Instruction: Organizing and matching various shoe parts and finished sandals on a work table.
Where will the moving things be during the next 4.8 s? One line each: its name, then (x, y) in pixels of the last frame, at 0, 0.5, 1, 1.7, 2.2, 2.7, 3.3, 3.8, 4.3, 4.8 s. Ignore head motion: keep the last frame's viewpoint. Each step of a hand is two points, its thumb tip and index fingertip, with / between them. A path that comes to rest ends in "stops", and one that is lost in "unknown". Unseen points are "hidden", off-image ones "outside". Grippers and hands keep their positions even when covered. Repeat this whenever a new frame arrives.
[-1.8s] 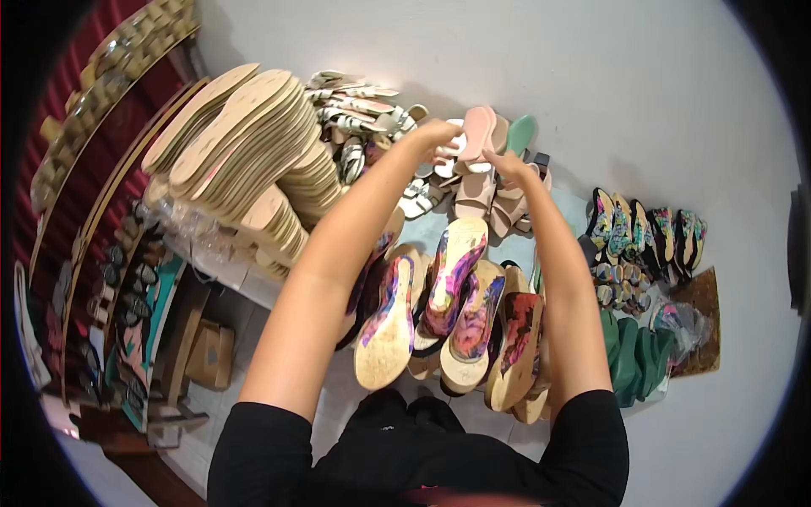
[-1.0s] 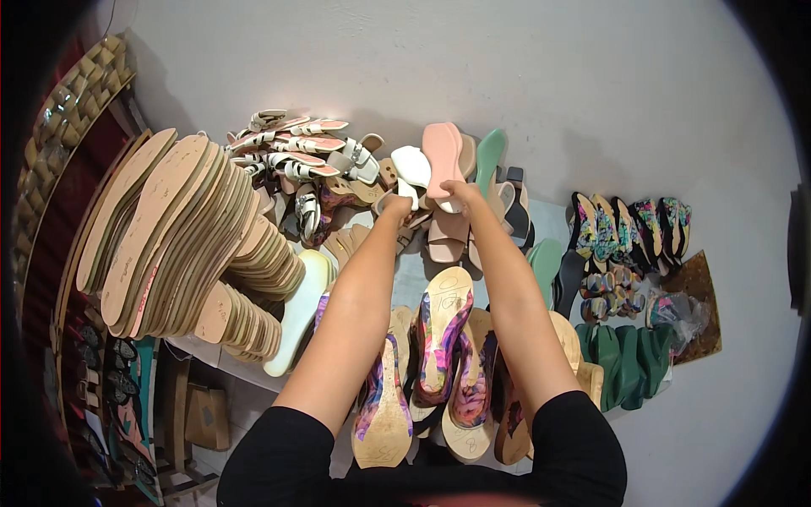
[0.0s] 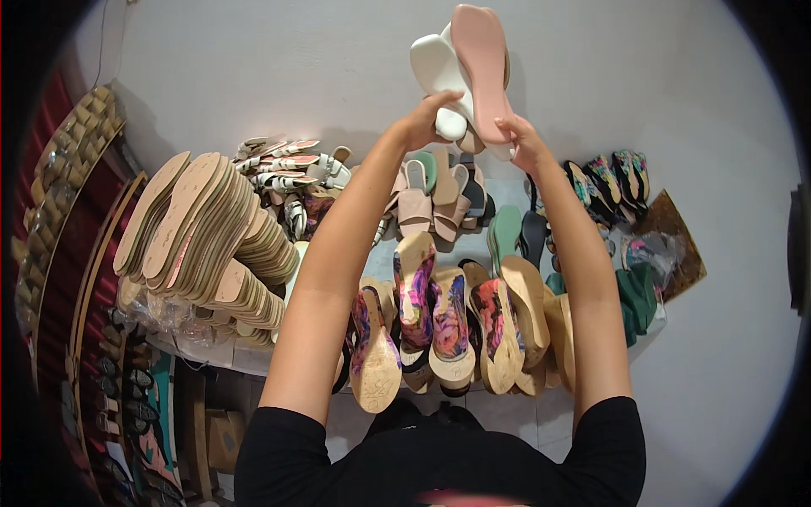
pink sandal sole: (483, 72) (581, 104) (648, 169) (646, 194) (644, 199) (606, 227) (598, 226) stops
pink sandal sole: hidden hidden hidden hidden (639, 202) (602, 231) (593, 230) stops
white sandal sole: (438, 81) (547, 100) (626, 169) (640, 183) (637, 202) (601, 227) (594, 239) stops
white sandal sole: (454, 60) (558, 72) (631, 167) (637, 184) (633, 197) (599, 232) (592, 232) stops
tan sandal sole: (506, 70) hidden hidden (626, 171) (630, 190) (597, 222) (594, 231) (570, 240) (531, 232) (523, 244)
left hand: (460, 110)/(463, 107) (566, 134)/(544, 108) (635, 177)/(605, 176) (646, 188)/(616, 173) (637, 199)/(613, 190) (599, 235)/(583, 223) (590, 239)/(578, 233) (563, 248)/(549, 243) (529, 250)/(510, 241) (514, 264)/(504, 258)
right hand: (499, 119)/(489, 113) (576, 159)/(577, 142) (642, 192)/(624, 190) (649, 206)/(638, 197) (647, 204)/(627, 210) (607, 228)/(595, 235) (597, 232)/(582, 233) stops

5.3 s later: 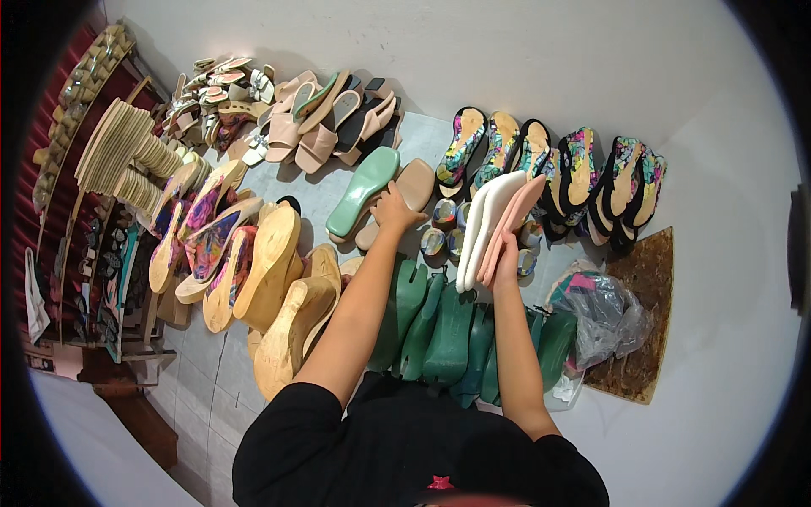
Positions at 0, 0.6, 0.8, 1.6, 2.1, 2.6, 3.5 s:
pink sandal sole: (513, 226) (504, 215) (488, 201) (507, 215) (485, 202) (448, 184) (492, 201)
white sandal sole: (474, 233) (467, 225) (440, 212) (365, 165) (364, 182) (361, 189) (361, 189)
white sandal sole: (490, 226) (480, 218) (458, 202) (479, 210) (457, 201) (409, 189) (402, 196)
left hand: (421, 218)/(392, 187) (447, 197)/(433, 202) (450, 215)/(451, 211) (371, 179)/(352, 175) (369, 196)/(350, 179) (403, 181)/(401, 189) (406, 218)/(390, 196)
right hand: (506, 230)/(489, 224) (492, 224)/(488, 214) (471, 214)/(474, 203) (493, 223)/(492, 213) (471, 209)/(472, 202) (426, 194)/(439, 190) (475, 204)/(480, 200)

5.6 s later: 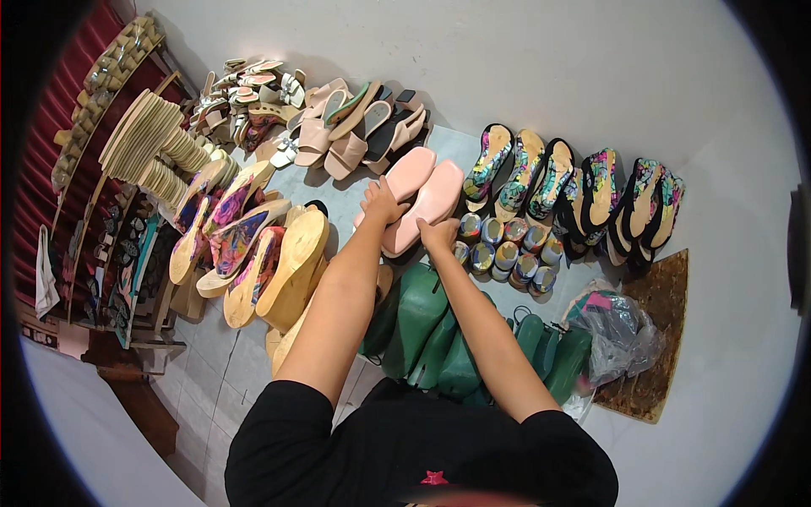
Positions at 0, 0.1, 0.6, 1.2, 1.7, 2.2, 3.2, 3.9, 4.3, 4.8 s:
pink sandal sole: (426, 207) (428, 207) (442, 198) (442, 197) (463, 174) (453, 123) (451, 143) (456, 151) (453, 153) (449, 154)
white sandal sole: (391, 199) (391, 199) (391, 199) (391, 199) (376, 220) (362, 241) stops
white sandal sole: hidden hidden hidden hidden (432, 235) (439, 161) (452, 180) (447, 181) stops
left hand: (406, 204)/(382, 178) (405, 200)/(382, 175) (422, 210)/(416, 213) (426, 204)/(426, 202) (413, 187)/(395, 150) (403, 220)/(382, 185) (398, 217)/(377, 190) (400, 214)/(378, 188) (400, 214)/(376, 188) (389, 210)/(375, 187)
right hand: (419, 220)/(450, 223) (420, 220)/(447, 229) (425, 212)/(426, 219) (426, 205)/(426, 217) (458, 181)/(452, 185) (449, 131)/(490, 139) (456, 153)/(484, 129) (453, 155)/(482, 129) (452, 161)/(482, 131) (444, 163)/(471, 134)

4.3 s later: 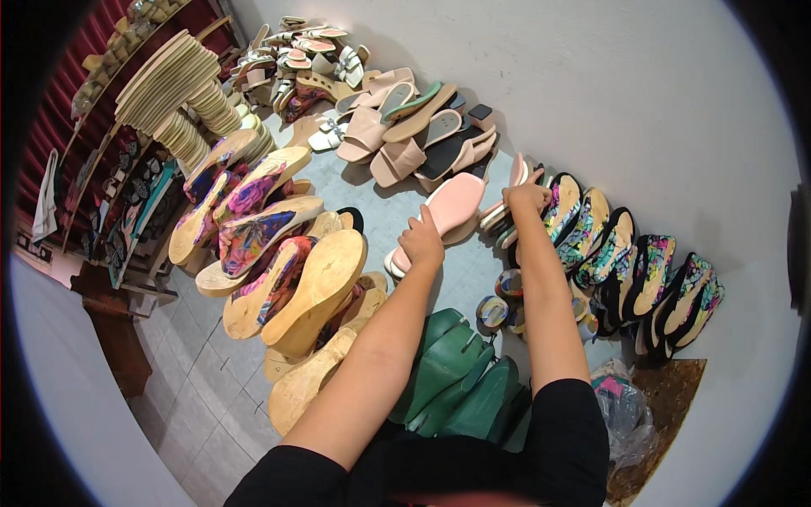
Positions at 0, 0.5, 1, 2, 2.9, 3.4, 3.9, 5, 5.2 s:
pink sandal sole: (509, 185) (508, 189) (497, 189) (512, 179) (518, 184) (505, 174) (524, 183) (545, 187) (531, 180)
pink sandal sole: (440, 218) (439, 214) (443, 203) (451, 226) (489, 173) (449, 167) (488, 164) (511, 176) (501, 172)
white sandal sole: (390, 265) (390, 263) (405, 247) (434, 215) (477, 152) (432, 152) (473, 152) (499, 159) (494, 153)
white sandal sole: (493, 217) (491, 220) (500, 198) (521, 178) (530, 181) (524, 171) (487, 228) (498, 231) (500, 231)
dark navy sandal sole: hidden hidden (512, 205) (533, 183) (541, 183) (532, 174) hidden hidden hidden
left hand: (439, 240)/(420, 205) (428, 232)/(419, 203) (441, 225)/(415, 208) (451, 250)/(432, 244) (485, 190)/(470, 188) (457, 183)/(448, 188) (492, 178)/(483, 175) (515, 180)/(481, 181) (508, 182)/(480, 160)
right hand: (507, 195)/(546, 172) (502, 198)/(538, 175) (442, 229)/(448, 241) (497, 211)/(497, 201) (499, 198)/(537, 188) (498, 194)/(537, 190) (508, 200)/(535, 203) (512, 207)/(530, 196) (543, 207)/(549, 187)

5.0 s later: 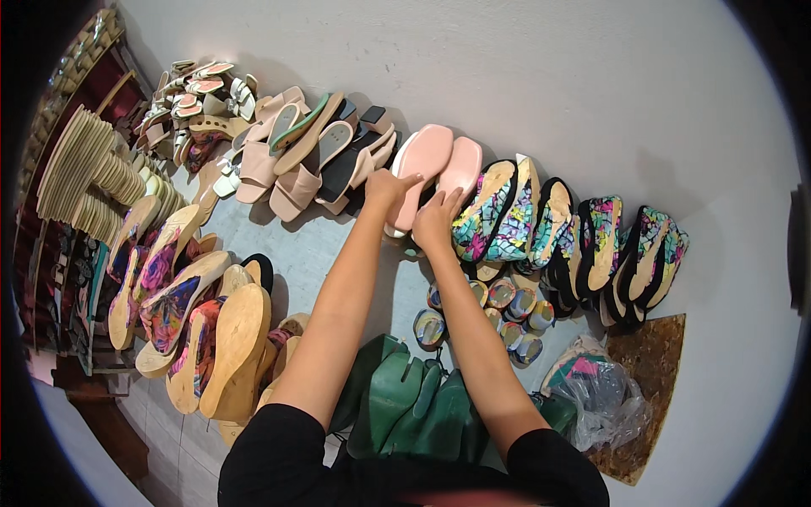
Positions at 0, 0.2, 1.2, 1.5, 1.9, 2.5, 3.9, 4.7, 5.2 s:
pink sandal sole: (456, 177) (437, 178) stops
pink sandal sole: (418, 174) (407, 172) (401, 170) (408, 169) stops
purple floral wooden wedge with markings: (210, 137) (210, 137) (210, 137) hidden hidden hidden (218, 136) (158, 111) (67, 271)
left hand: (422, 177)/(388, 188) (415, 182)/(381, 166) (420, 180)/(406, 161) (379, 197)/(365, 171) unknown
right hand: (424, 208)/(442, 191) (454, 202)/(455, 178) (467, 232)/(495, 204) (354, 239)/(365, 197) (148, 245)/(144, 196) (138, 259)/(160, 230) (211, 144)/(217, 122) (140, 127)/(145, 102) (32, 216)/(45, 191)

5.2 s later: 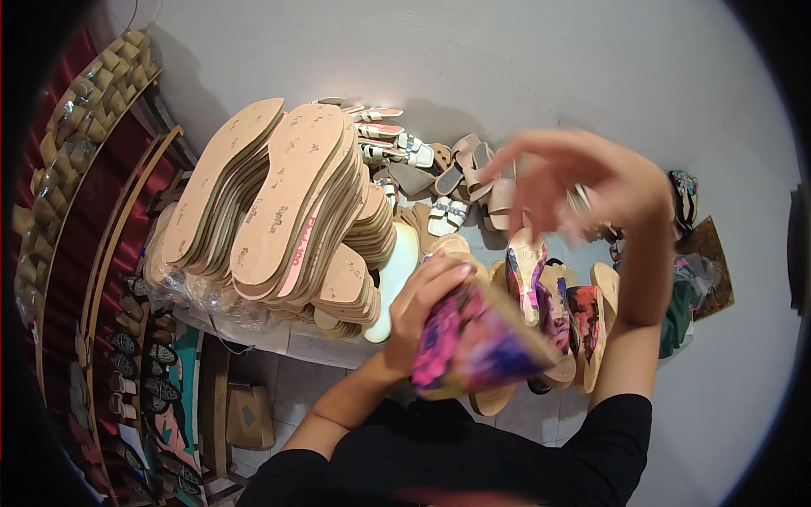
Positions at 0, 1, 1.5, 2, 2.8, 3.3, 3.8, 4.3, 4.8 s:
purple floral wooden wedge with markings: (479, 340) (318, 401) (323, 400) (330, 396) (382, 430) (606, 430) (674, 427) (684, 354) (682, 301)
pink floral wooden wedge: hidden hidden (412, 196) (421, 160) (637, 190) (722, 371) (714, 412) (726, 358) (722, 297)
left hand: (475, 316)/(459, 270) (331, 404)/(295, 371) (330, 407)/(302, 369) (346, 421)/(322, 354) (364, 464)/(368, 377) (602, 462)/(612, 410) (688, 434)/(692, 420) (700, 363)/(691, 351) (694, 315)/(686, 299)
right hand: (540, 228)/(490, 193) (389, 195)/(387, 201) (398, 191)/(401, 198) (444, 136)/(451, 150) (682, 195)/(670, 192) (731, 411)/(719, 388) (713, 440)/(707, 422) (724, 383)/(718, 372) (726, 317)/(718, 308)

